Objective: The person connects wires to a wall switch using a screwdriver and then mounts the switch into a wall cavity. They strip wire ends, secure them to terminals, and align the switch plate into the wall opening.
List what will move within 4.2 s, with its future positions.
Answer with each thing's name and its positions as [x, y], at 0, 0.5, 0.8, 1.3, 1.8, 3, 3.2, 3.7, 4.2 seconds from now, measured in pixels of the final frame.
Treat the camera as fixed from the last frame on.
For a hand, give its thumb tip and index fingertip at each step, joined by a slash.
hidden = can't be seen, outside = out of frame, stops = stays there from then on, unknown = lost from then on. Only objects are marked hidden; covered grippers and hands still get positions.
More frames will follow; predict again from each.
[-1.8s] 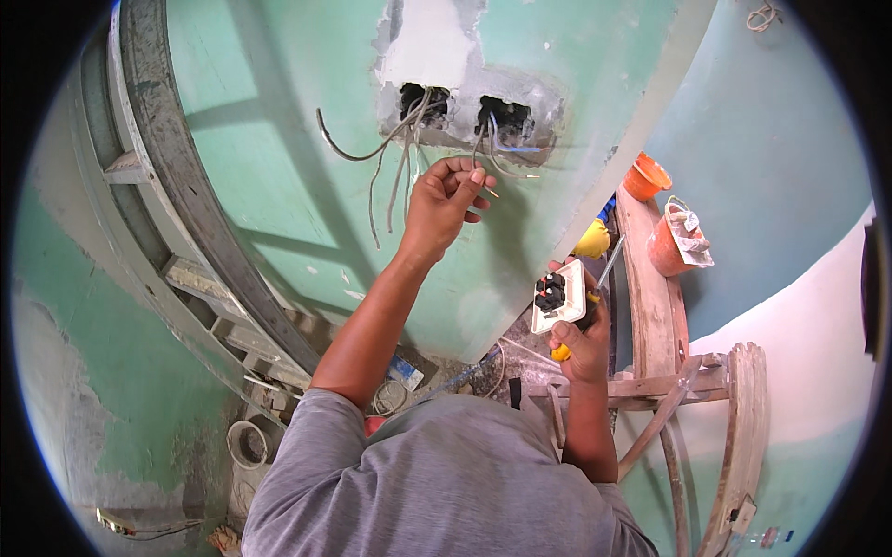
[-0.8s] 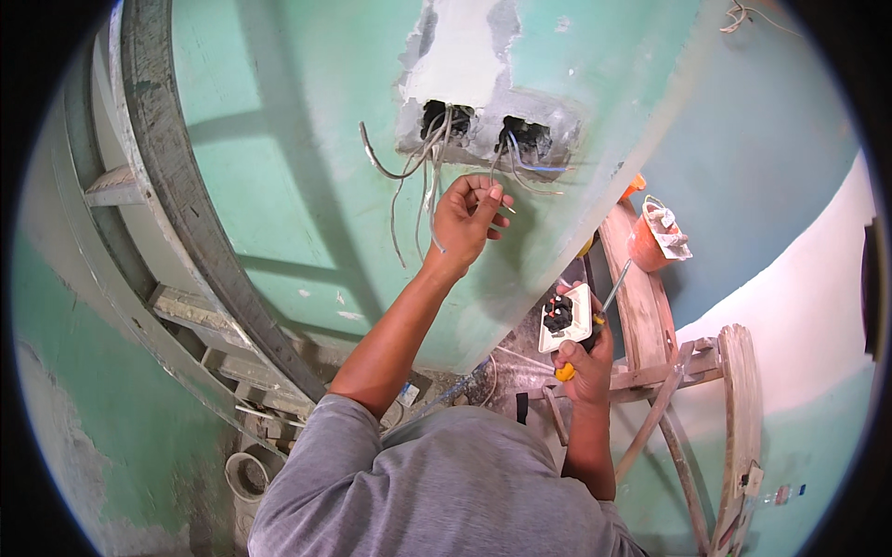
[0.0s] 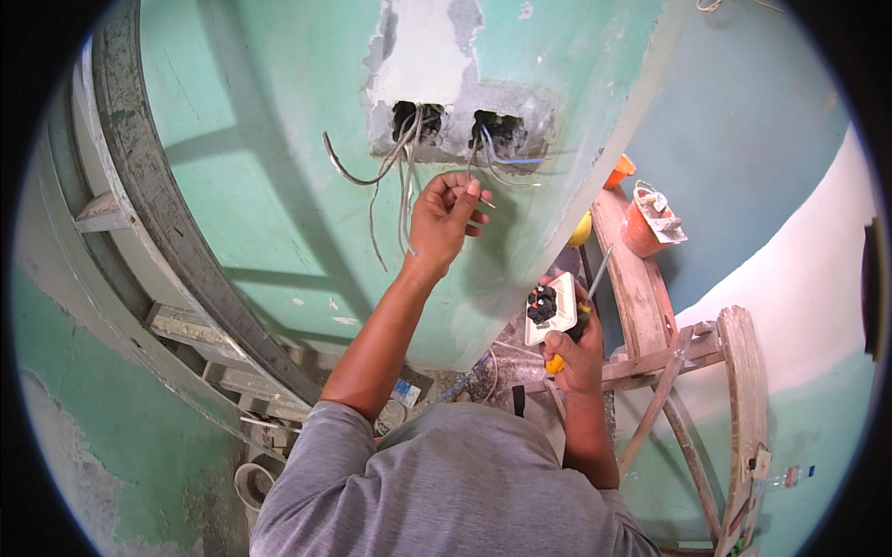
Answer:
white wall switch: [549, 308] [554, 300] [556, 300] [555, 304] [548, 306] [521, 322] [524, 323] [573, 321] [584, 320]
yellow and black screwdriver: [584, 308] [587, 301] [590, 300] [589, 303] [582, 308] [554, 324] [556, 325] [605, 325] [614, 322]
left hand: [476, 183]/[475, 185] [479, 181]/[478, 184] [479, 178]/[480, 182] [480, 181]/[481, 183] [483, 205]/[478, 202] outside outside [532, 333]/[538, 328] [490, 253]/[462, 214]
right hand: [549, 336]/[564, 278] [553, 327]/[567, 271] [554, 327]/[571, 271] [553, 331]/[569, 273] [546, 333]/[563, 278] [517, 348]/[537, 295] [523, 349]/[539, 296] [574, 347]/[587, 292] [588, 343]/[595, 291]

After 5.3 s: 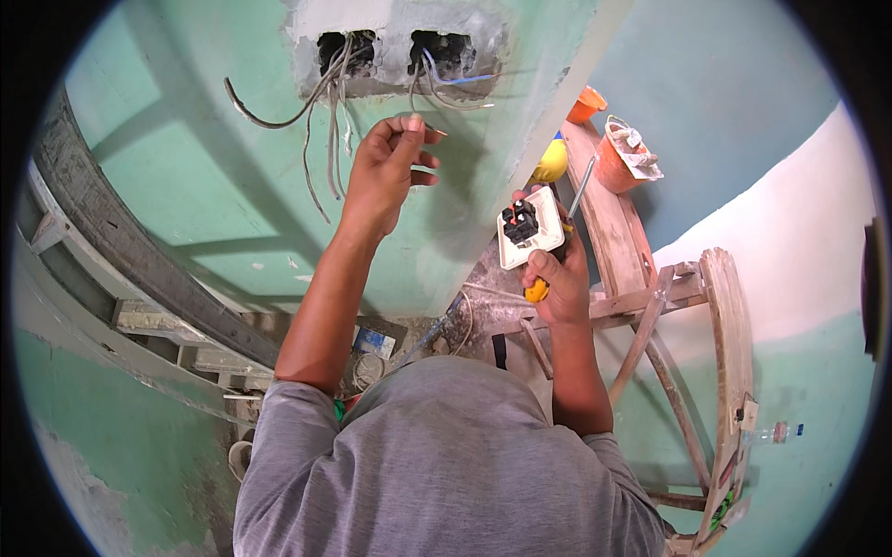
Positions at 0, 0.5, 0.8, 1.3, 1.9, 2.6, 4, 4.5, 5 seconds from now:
white wall switch: [528, 227] [525, 210] [520, 207] [514, 201] [511, 157] [502, 155] [486, 165] [489, 167] [492, 168]
yellow and black screwdriver: [566, 228] [551, 227] [549, 215] [555, 210] [522, 200] [510, 202] [510, 189] [514, 191] [511, 199]
left hand: [421, 119]/[427, 128] [433, 120]/[441, 125] [432, 120]/[438, 128] [421, 121]/[430, 126] [429, 117]/[442, 122] stops
right hand: [533, 255]/[541, 196] [542, 232]/[534, 188] [529, 202]/[525, 199] [495, 201]/[538, 189] [520, 177]/[522, 148] [516, 181]/[508, 132] [493, 193]/[503, 135] [495, 194]/[510, 137] [512, 193]/[502, 134]

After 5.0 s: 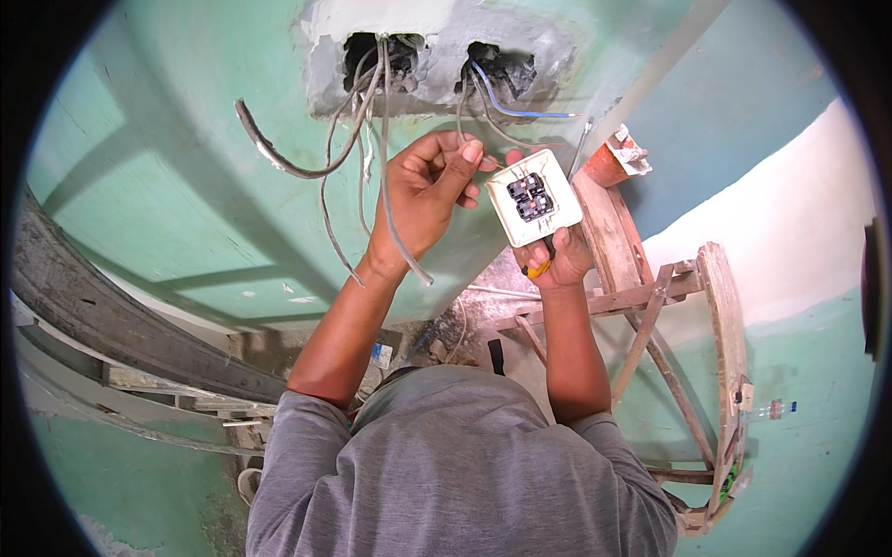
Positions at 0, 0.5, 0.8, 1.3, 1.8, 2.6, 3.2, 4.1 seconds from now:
white wall switch: [534, 198] [526, 194] [522, 192] [521, 190] [525, 195] [528, 192] [536, 190] [545, 183]
yellow and black screwdriver: [555, 231] [553, 217] [547, 215] [552, 187] [564, 192] [572, 203] [583, 203] [584, 198]
right hand: [564, 231]/[536, 156] [553, 226]/[531, 145] [546, 227]/[528, 142] [543, 230]/[525, 142] [527, 235]/[538, 149] [501, 234]/[554, 154] [507, 216]/[566, 165] [515, 204]/[565, 165]

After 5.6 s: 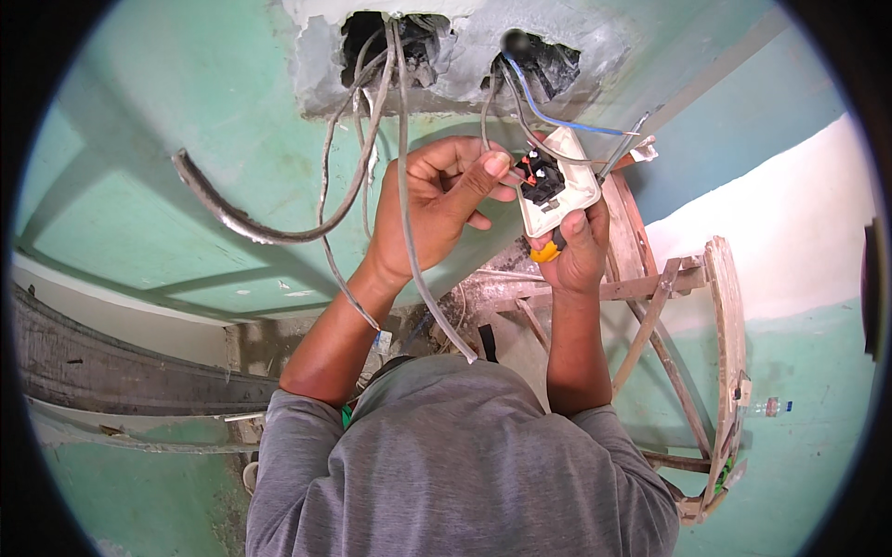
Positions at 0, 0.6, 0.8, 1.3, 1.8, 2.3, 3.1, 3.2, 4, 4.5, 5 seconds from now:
white wall switch: [553, 182] [554, 182] [551, 181] [552, 183] [547, 184] [538, 177] [524, 177] [522, 182] [485, 186] [404, 180] [481, 190]
yellow and black screwdriver: [594, 191] [601, 184] [602, 190] [612, 201] [614, 209] [601, 202] [597, 219] [598, 223] [594, 232] [735, 309] [735, 389]
grey wire with stripped end: [484, 121] [484, 119] [481, 119] [481, 117] [479, 115] [478, 117] [471, 108] [472, 114] hidden hidden [430, 129]
left hand: [500, 157]/[506, 158] [500, 157]/[506, 160] [501, 159]/[503, 154] [499, 153]/[505, 159] [496, 147]/[504, 171] [497, 149]/[490, 180] [483, 148]/[477, 163] [479, 153]/[472, 156] [480, 214]/[461, 186] [404, 223]/[383, 188] [483, 223]/[454, 197]
right hand: [579, 214]/[559, 145] [576, 213]/[557, 144] [565, 213]/[555, 145] [545, 215]/[573, 141] [523, 223]/[581, 144] [512, 213]/[572, 140] [503, 210]/[565, 142] [501, 210]/[563, 146] [504, 220]/[542, 156] [717, 308]/[720, 304] [734, 354]/[737, 351]

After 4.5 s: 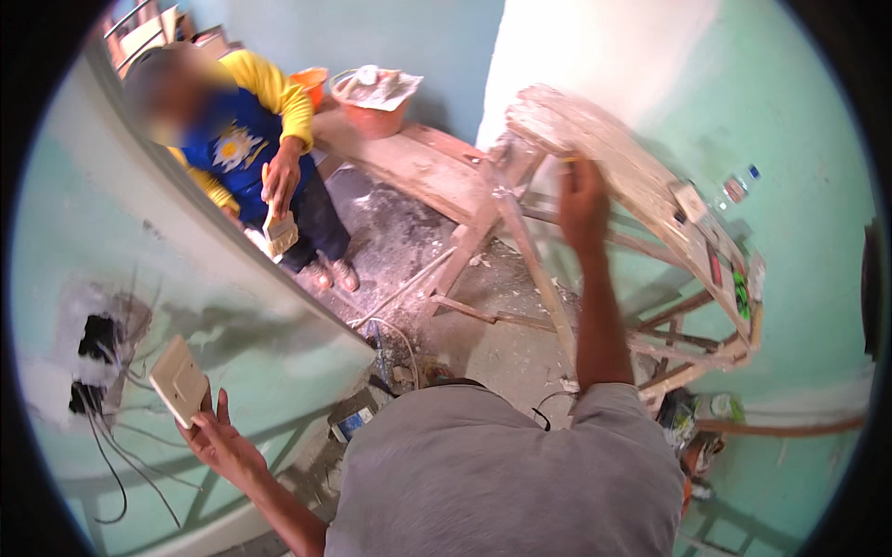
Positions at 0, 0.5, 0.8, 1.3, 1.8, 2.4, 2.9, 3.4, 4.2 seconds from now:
white wall switch: [180, 382] [196, 362] [193, 366] [184, 375] [179, 392] [172, 406] stops
yellow and black screwdriver: [571, 164] [684, 215] [685, 220] [658, 220] [658, 220] [658, 220] [658, 220] [658, 220] hidden
grey wire with stripped end: [140, 362] [140, 362] [140, 362] [140, 362] [140, 362] [140, 362] [141, 362] [133, 380] [141, 379]
left hand: [193, 413]/[182, 390] [208, 386]/[196, 375] [199, 396]/[194, 377] [187, 419]/[183, 381] [181, 419]/[186, 386] [162, 412]/[182, 379] [160, 417]/[171, 387] [159, 419]/[173, 383] [149, 433]/[178, 387]
right hand: [569, 172]/[572, 162] [657, 180]/[659, 172] [660, 176]/[669, 172] [446, 216]/[436, 199] [200, 390]/[171, 368] [200, 392]/[176, 395] [173, 335]/[157, 330] [170, 369]/[155, 368] [171, 358]/[146, 388]

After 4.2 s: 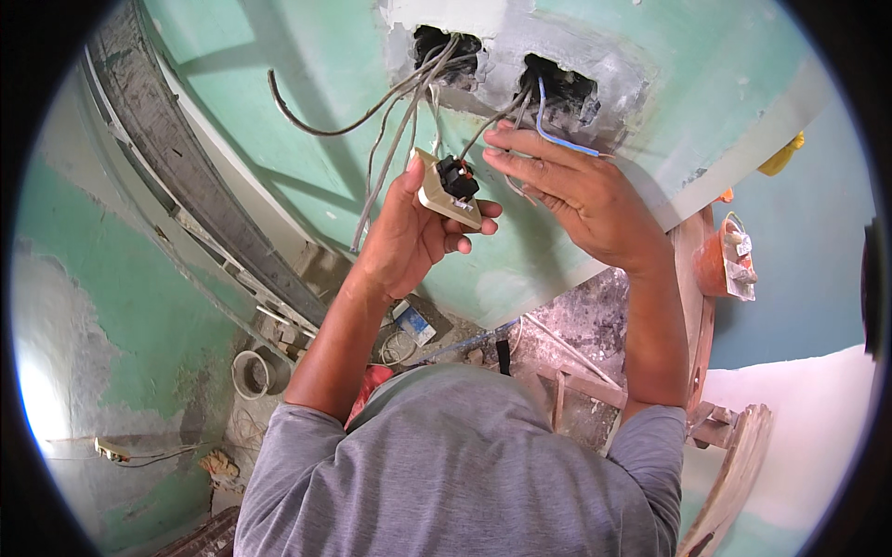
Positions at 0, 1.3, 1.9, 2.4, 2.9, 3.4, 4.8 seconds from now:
grey wire with stripped end: [482, 131] [481, 128] [484, 130] [487, 128] [492, 130] [496, 130] [505, 127]
left hand: [408, 152]/[474, 183] [455, 187]/[424, 142] [465, 200]/[417, 129] [467, 203]/[417, 125] [467, 205]/[423, 128] [474, 221]/[423, 128] [481, 211]/[443, 141]
right hand: [529, 184]/[489, 155] [509, 173]/[488, 161] [511, 177]/[489, 161] [509, 178]/[491, 163] [511, 179]/[491, 165] [512, 178]/[498, 168] [517, 176]/[508, 162]

